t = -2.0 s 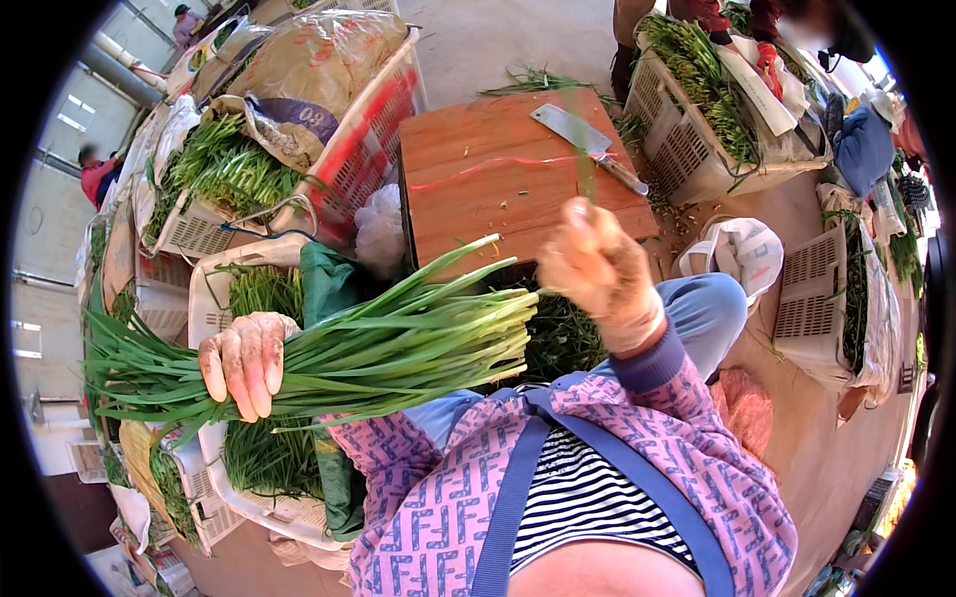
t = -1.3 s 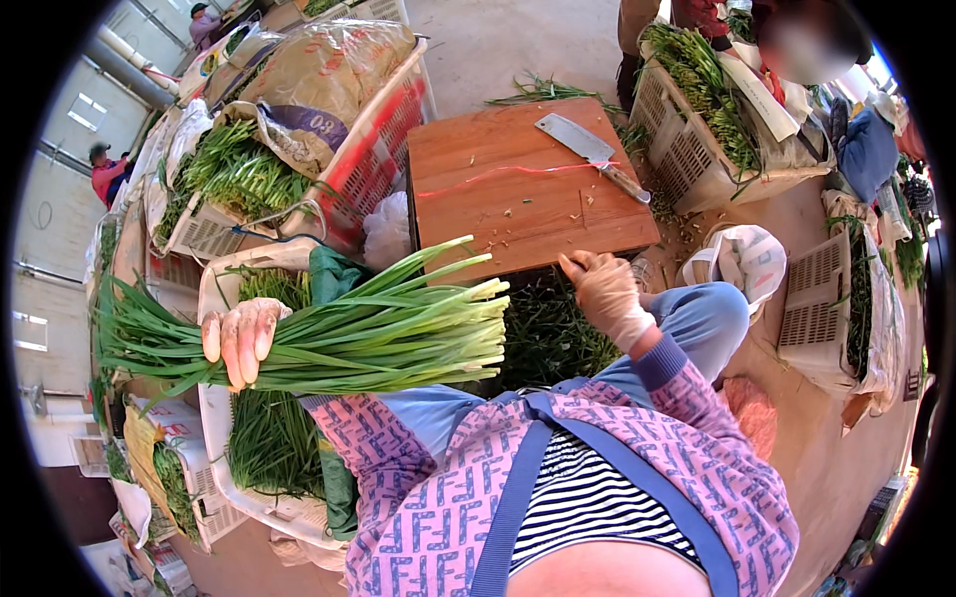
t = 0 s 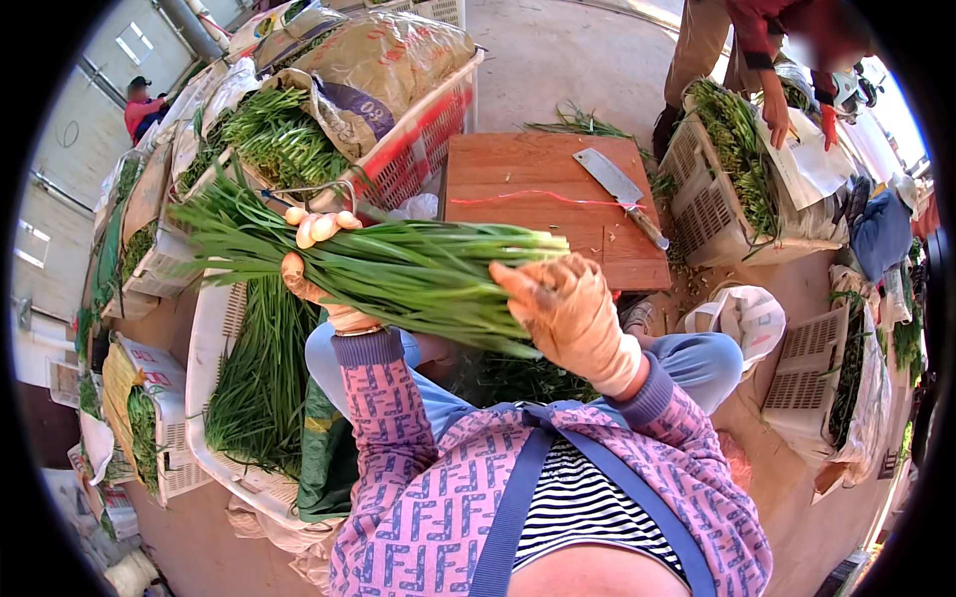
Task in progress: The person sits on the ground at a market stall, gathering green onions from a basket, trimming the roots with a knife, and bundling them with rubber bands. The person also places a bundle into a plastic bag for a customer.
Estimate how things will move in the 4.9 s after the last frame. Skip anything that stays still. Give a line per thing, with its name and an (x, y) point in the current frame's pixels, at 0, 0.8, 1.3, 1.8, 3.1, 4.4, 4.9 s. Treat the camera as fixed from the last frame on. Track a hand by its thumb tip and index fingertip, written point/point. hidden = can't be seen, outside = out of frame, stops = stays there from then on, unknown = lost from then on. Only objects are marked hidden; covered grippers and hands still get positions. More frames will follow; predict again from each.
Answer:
bunch of green onions: (381, 269) (431, 274) (416, 259) (467, 256) (464, 238) (426, 244) (434, 230)
white tote bag with black handles: (802, 161) (807, 193) (830, 314) (757, 333) (755, 311) (751, 307) (753, 303)
left hand: (296, 263)/(293, 218) (316, 252)/(329, 205) (309, 221)/(325, 191) (361, 166)/(367, 173) (369, 187)/(370, 151) (342, 176)/(328, 163) (324, 199)/(329, 162)
right hand: (520, 300)/(502, 262) (811, 240)/(824, 226) (857, 359)/(855, 343) (728, 384)/(731, 382) (761, 305)/(761, 300) (742, 325)/(752, 316) (758, 322)/(766, 308)

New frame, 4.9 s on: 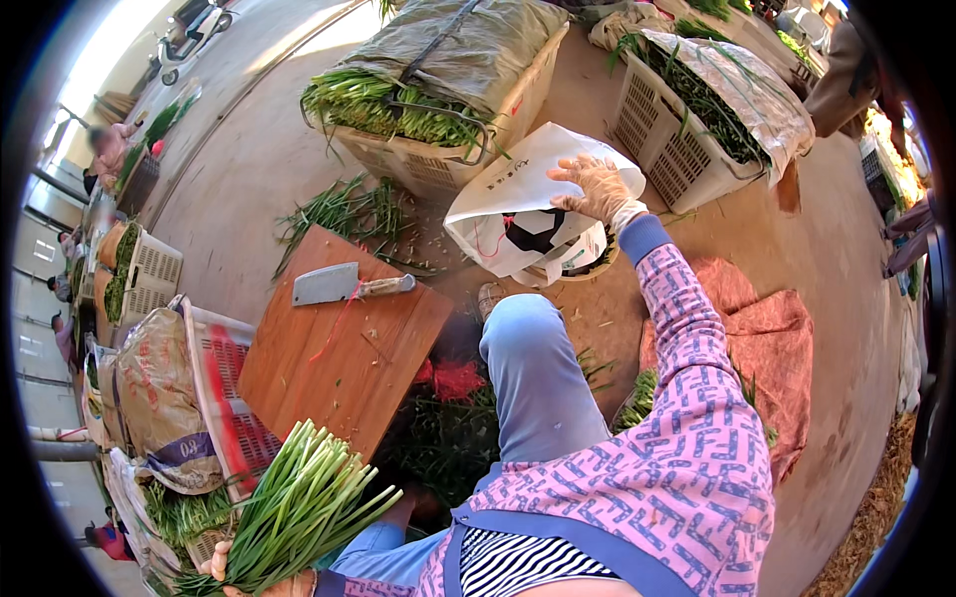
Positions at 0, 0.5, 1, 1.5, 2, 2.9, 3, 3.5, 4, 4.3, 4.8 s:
bunch of green onions: (284, 515) (299, 500) (268, 499) (286, 538) (288, 547) (303, 467) (301, 444) (325, 428) (324, 445) (325, 445) (325, 457)
white tote bag with black handles: (535, 197) (544, 178) stops
left hand: (235, 584)/(212, 565) (221, 575)/(202, 552) (216, 536)/(214, 521) (247, 571)/(239, 558) outside/(242, 589) (260, 529)/(259, 509) (258, 510)/(258, 490) (289, 474)/(285, 464) (306, 474)/(301, 466) (301, 465)/(303, 455) (361, 516)/(361, 511)
right hand: (561, 199)/(555, 176) (600, 148)/(612, 147) (444, 331)/(410, 300) (324, 477)/(306, 474) (344, 515)/(323, 510) (414, 299)/(396, 271) (407, 296)/(394, 272) (426, 419)/(403, 385) (372, 411)/(299, 387) (388, 429)/(307, 396) (364, 400)/(315, 388)

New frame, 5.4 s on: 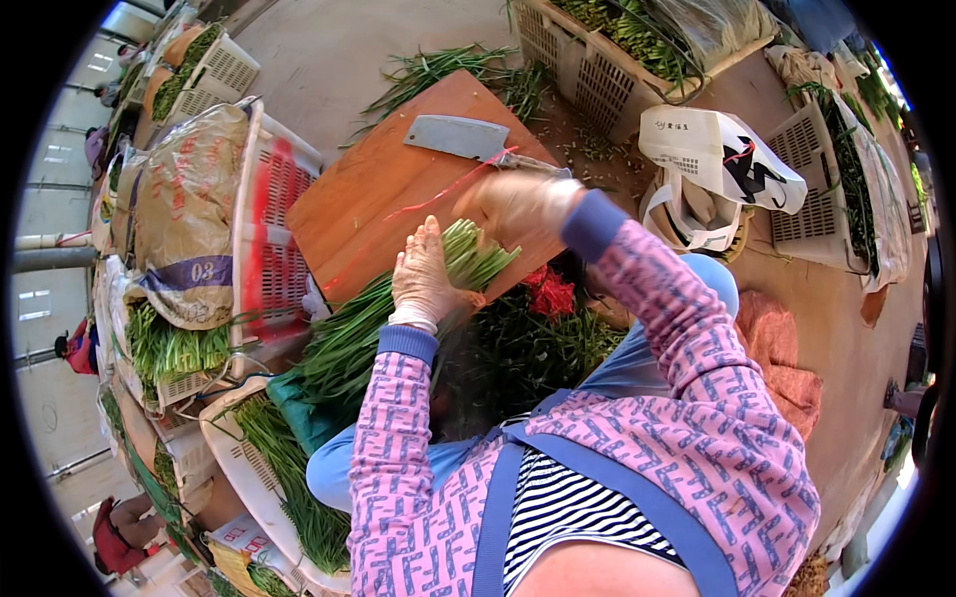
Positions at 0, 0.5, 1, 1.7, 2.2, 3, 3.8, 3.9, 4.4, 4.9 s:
bunch of green onions: (381, 310) (384, 304) (406, 286) (406, 287) (409, 286) (403, 281) (389, 316) (384, 327) (403, 344) (380, 385)
cleaver: (475, 143) (523, 99) (551, 226) (521, 250) (529, 245) (567, 155) (470, 128) stops
left hand: (478, 297)/(430, 219) (469, 288)/(430, 229) (498, 271)/(455, 207) (500, 268)/(469, 223) (503, 266)/(475, 228) (497, 269)/(473, 224) (510, 272)/(464, 212) (500, 279)/(439, 232) (420, 371)/(446, 315) (370, 387)/(377, 355)
right hand: (487, 250)/(461, 217) (569, 123)/(566, 104) (582, 296)/(583, 266) (569, 328)/(580, 292) (575, 319)/(588, 294) (598, 218)/(615, 211) (505, 274)/(452, 204) (500, 282)/(456, 215) (531, 358)/(506, 314) (500, 446)/(469, 401)

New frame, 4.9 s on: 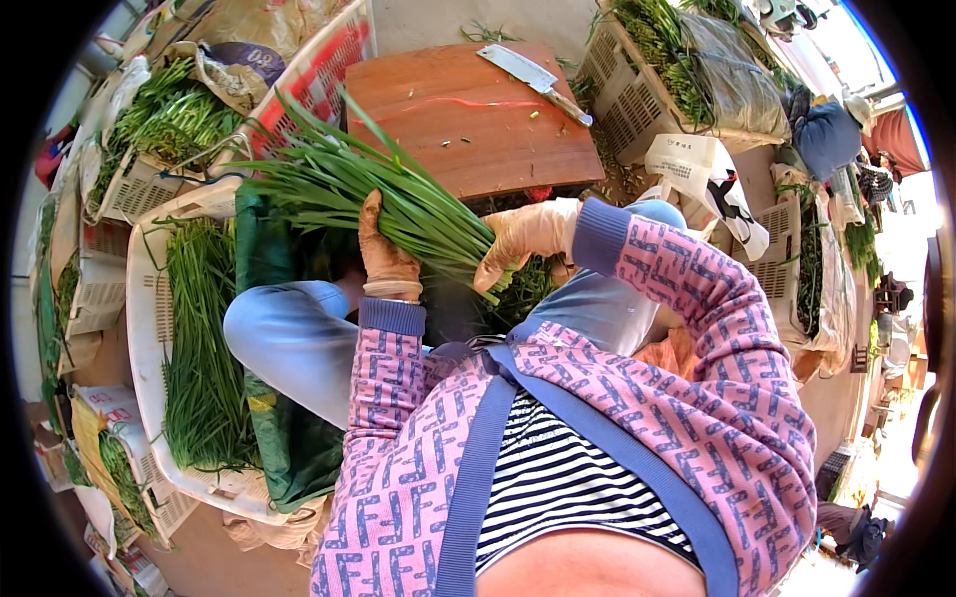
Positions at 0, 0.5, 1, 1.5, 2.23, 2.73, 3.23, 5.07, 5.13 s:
bunch of green onions: (385, 194) (345, 137) (367, 124) (339, 149) (320, 186) (300, 191) (242, 176) (278, 179) (282, 179)
left hand: (368, 199)/(387, 180) (377, 146)/(396, 132) (387, 141)/(393, 123) (341, 138)/(356, 103) (211, 240)/(211, 224) (204, 230)/(203, 213) (213, 233)/(218, 205) (221, 188)/(227, 140) (228, 181)/(234, 135)
right hand: (482, 290)/(456, 253) (416, 226)/(385, 168) (458, 219)/(437, 176) (456, 236)/(437, 159) (488, 274)/(482, 242) (501, 305)/(477, 287) (395, 152)/(377, 126) (414, 155)/(393, 144) (390, 165)/(364, 148)

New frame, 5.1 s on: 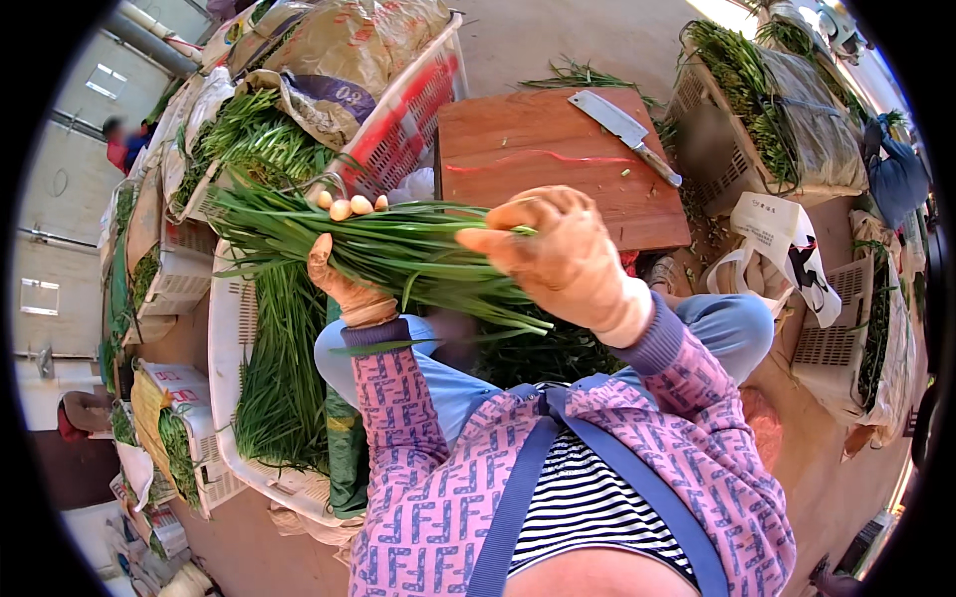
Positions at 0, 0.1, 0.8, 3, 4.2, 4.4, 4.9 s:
bunch of green onions: (381, 251) (384, 249) (395, 235) (351, 278) (332, 132) (483, 103) (573, 190)
left hand: (322, 244)/(326, 196) (329, 239)/(333, 192) (361, 229)/(360, 187) (259, 294)/(247, 272) (412, 178)/(395, 136) (508, 79)/(492, 70) (395, 163)/(392, 141)
right hand: (513, 245)/(494, 235) (489, 250)/(466, 233) (488, 235)/(469, 227) (507, 296)/(497, 255) (433, 274)/(473, 123) (481, 186)/(476, 114) (572, 183)/(548, 192)

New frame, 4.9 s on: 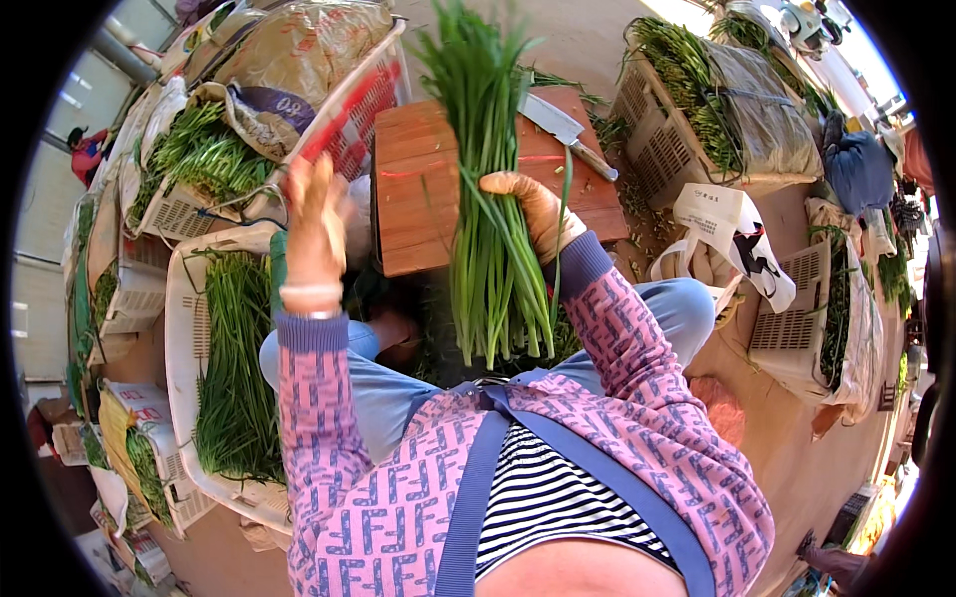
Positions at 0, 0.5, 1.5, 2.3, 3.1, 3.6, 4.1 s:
bunch of green onions: (490, 187) (409, 214) (424, 188) (420, 189) (413, 195) (419, 207) (397, 207)
left hand: (317, 172)/(320, 150) (393, 201)/(430, 187) (381, 147)/(424, 145) (405, 206)/(440, 169) (410, 222)/(456, 190) (422, 223)/(451, 201) (392, 228)/(439, 177)
right hand: (488, 180)/(466, 190) (380, 195)/(407, 159) (453, 245)/(442, 172) (480, 223)/(480, 147) (458, 211)/(429, 195) (470, 207)/(429, 204) (472, 155)/(450, 157)

